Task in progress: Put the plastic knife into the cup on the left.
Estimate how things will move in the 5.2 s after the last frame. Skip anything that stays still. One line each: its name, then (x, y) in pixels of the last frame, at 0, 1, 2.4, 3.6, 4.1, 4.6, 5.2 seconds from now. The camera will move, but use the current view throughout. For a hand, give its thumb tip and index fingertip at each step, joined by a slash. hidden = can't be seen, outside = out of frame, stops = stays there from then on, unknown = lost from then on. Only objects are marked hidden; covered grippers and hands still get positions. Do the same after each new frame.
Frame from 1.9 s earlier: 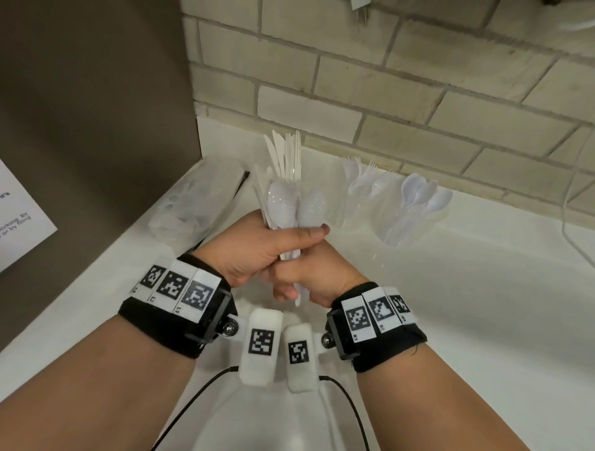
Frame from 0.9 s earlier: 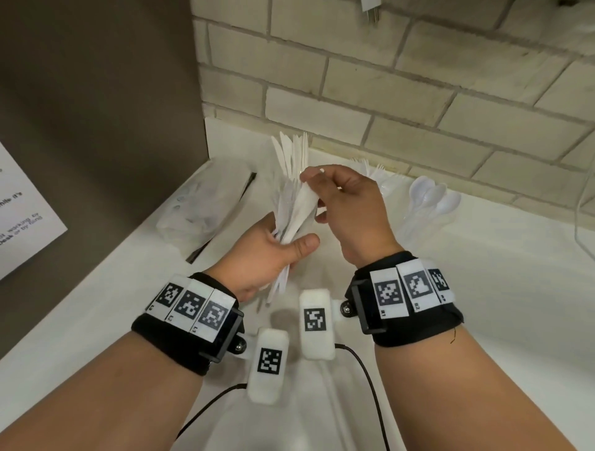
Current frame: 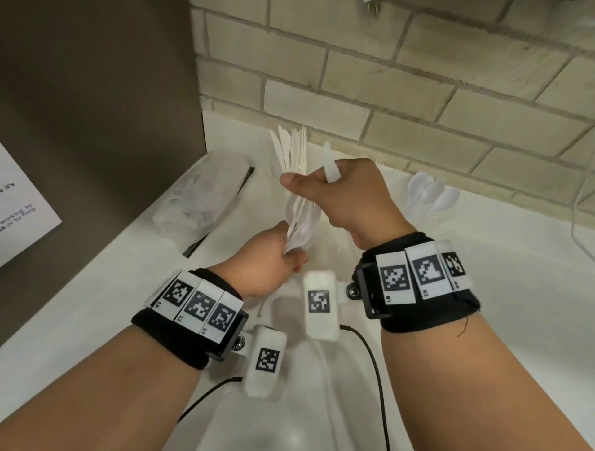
bunch of white plastic cutlery: (297, 232) (298, 239) (258, 220) (301, 225) (312, 220) (311, 216) (306, 216)
white plastic knives: (331, 172) (353, 165) (291, 150) hidden hidden hidden hidden
white plastic forks: hidden hidden hidden (323, 198) (366, 195) (364, 193) (357, 191)
left hand: (306, 247)/(301, 244) (307, 243)/(313, 250) (274, 213)/(271, 227) (319, 204)/(326, 213) (325, 201)/(332, 211) (330, 198)/(339, 208) (318, 196)/(328, 209)
right hand: (285, 175)/(313, 194) (350, 150)/(341, 156) (305, 128)/(319, 110) (326, 200)/(323, 189) (369, 198)/(362, 184) (346, 187)/(343, 179) (341, 183)/(346, 180)

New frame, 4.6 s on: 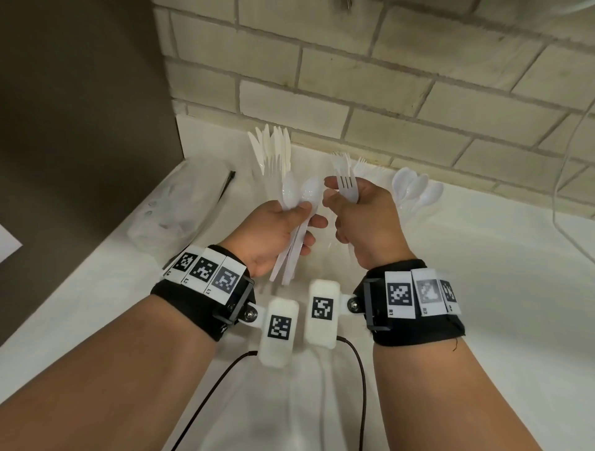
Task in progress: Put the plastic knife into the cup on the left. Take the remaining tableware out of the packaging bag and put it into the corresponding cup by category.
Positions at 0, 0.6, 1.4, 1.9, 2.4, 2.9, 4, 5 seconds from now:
bunch of white plastic cutlery: (294, 221) (289, 221) (301, 222) (299, 210) (297, 212) (327, 212) hidden hidden
translucent zip bag: (179, 208) (179, 208) (179, 208) (179, 208) (179, 208) (179, 208) (199, 193) (296, 289)
white plastic forks: (348, 193) (341, 192) (325, 176) (392, 111) (346, 173) hidden hidden hidden
left hand: (312, 201)/(323, 211) (301, 199)/(311, 212) (317, 221)/(315, 232) (312, 197)/(311, 206) (310, 201)/(311, 208) (339, 211)/(337, 220) (203, 231)/(190, 178) (272, 290)/(261, 250)
right hand: (328, 189)/(324, 181) (323, 185)/(328, 181) (313, 174)/(313, 174) (389, 99)/(381, 90) (349, 135)/(366, 122) (317, 188)/(331, 184) (431, 175)/(426, 154) (337, 286)/(347, 262)

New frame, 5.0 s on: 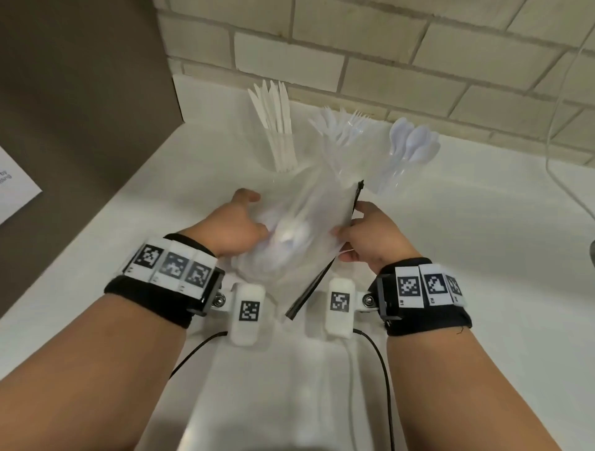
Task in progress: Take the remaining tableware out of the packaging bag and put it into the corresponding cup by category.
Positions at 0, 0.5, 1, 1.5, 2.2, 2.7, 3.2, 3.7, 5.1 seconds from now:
translucent zip bag: (296, 232) (290, 241) (310, 228) (357, 219) (337, 243) (337, 238) (342, 214) (330, 231) (309, 233)
left hand: (273, 232)/(262, 199) (321, 190)/(319, 177) (343, 186)/(334, 182) (247, 204)/(240, 205) (319, 238)/(325, 234) (328, 169)/(322, 200) (319, 197)/(326, 189) (308, 204)/(314, 166) (308, 209)/(311, 195)
right hand: (335, 230)/(344, 210) (307, 239)/(305, 225) (344, 187)/(345, 188) (469, 200)/(463, 193) (332, 273)/(341, 258) (326, 205)/(335, 225) (376, 186)/(368, 180) (361, 225)/(362, 211) (319, 242)/(333, 203)

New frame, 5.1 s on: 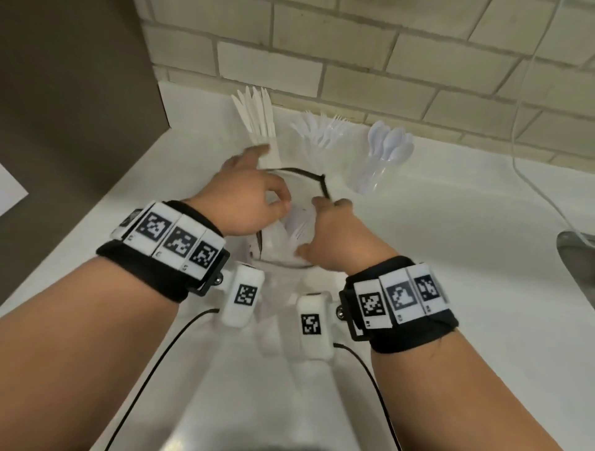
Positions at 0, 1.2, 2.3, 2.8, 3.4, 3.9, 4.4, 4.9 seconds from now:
translucent zip bag: (290, 228) (289, 224) (283, 237) (283, 245) (278, 244) (275, 250) (276, 261) (277, 269)
bunch of white plastic cutlery: (297, 223) (297, 223) (297, 223) (297, 223) (274, 238) (271, 236) (276, 232) (280, 224)
left hand: (289, 206)/(293, 193) (251, 181)/(241, 175) (262, 199)/(269, 201) (253, 276)/(268, 201) (240, 243)/(260, 204) (242, 249)/(258, 205) (240, 244)/(259, 201) (245, 253)/(256, 209)
right hand: (301, 237)/(314, 201) (328, 221)/(326, 218) (335, 197)/(317, 186) (312, 262)/(309, 218) (281, 257)/(288, 230) (272, 258)/(291, 245) (285, 261)/(293, 252) (279, 256)/(278, 238)

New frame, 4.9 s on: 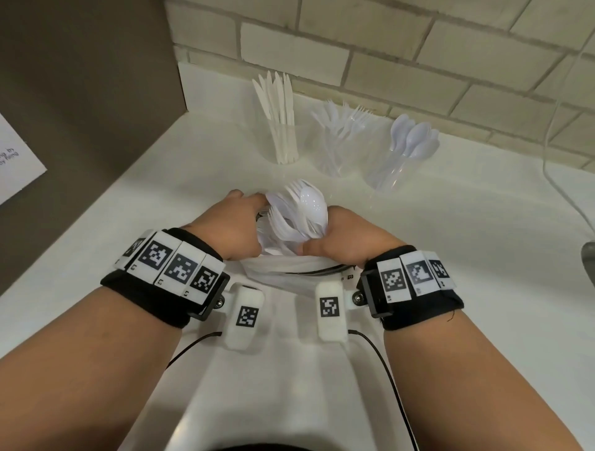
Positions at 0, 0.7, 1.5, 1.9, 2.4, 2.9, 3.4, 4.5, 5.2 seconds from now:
translucent zip bag: (290, 262) (308, 247) stops
bunch of white plastic cutlery: (296, 216) (362, 111) (306, 147) (310, 146) (295, 181) (297, 182) (298, 179) (295, 177) (290, 174)
white plastic knives: hidden hidden hidden hidden hidden hidden hidden (346, 112) (316, 136)
left hand: (258, 244)/(271, 199) (286, 163)/(322, 200) (347, 178)/(323, 188) (342, 169)/(342, 168) (319, 199)/(324, 195) (320, 200)/(327, 197) (316, 193)/(318, 192) (316, 190)/(313, 185) (321, 189)/(325, 166)
right hand: (293, 249)/(293, 230) (314, 119)/(326, 112) (280, 202)/(281, 207) (273, 217)/(276, 198) (317, 132)/(317, 130) (323, 130)/(319, 146) (330, 129)/(333, 149) (303, 123)/(325, 129) (293, 149)/(316, 162)

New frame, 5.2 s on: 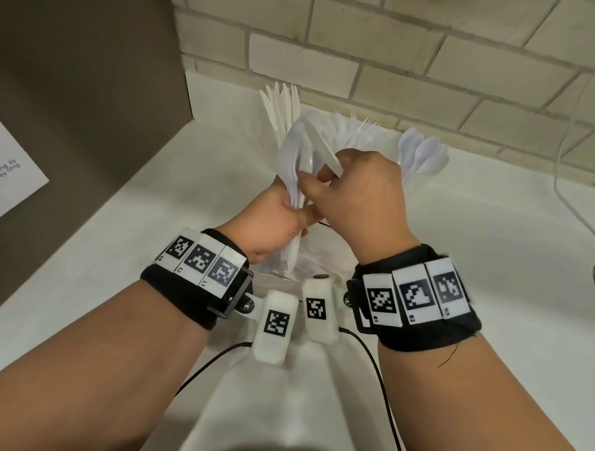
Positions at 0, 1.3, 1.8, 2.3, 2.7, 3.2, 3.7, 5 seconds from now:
bunch of white plastic cutlery: (297, 191) (304, 198) (313, 194) (264, 185) (250, 182) (257, 181) (275, 190) (292, 189)
white plastic knives: (325, 153) (360, 148) (363, 150) (364, 39) (309, 76) (289, 110) hidden hidden
left hand: (329, 208)/(334, 183) (327, 213)/(332, 223) (322, 207)/(300, 190) (288, 180)/(291, 183) (271, 176)/(277, 177) (278, 173)/(284, 174) (296, 182)/(305, 182) (316, 185)/(320, 185)
right hand: (302, 166)/(325, 180) (331, 137)/(327, 164) (334, 149)/(314, 149) (359, 9)/(333, 35) (287, 70)/(293, 80) (293, 78)/(301, 59) (293, 154)/(307, 145) (308, 162)/(315, 169)

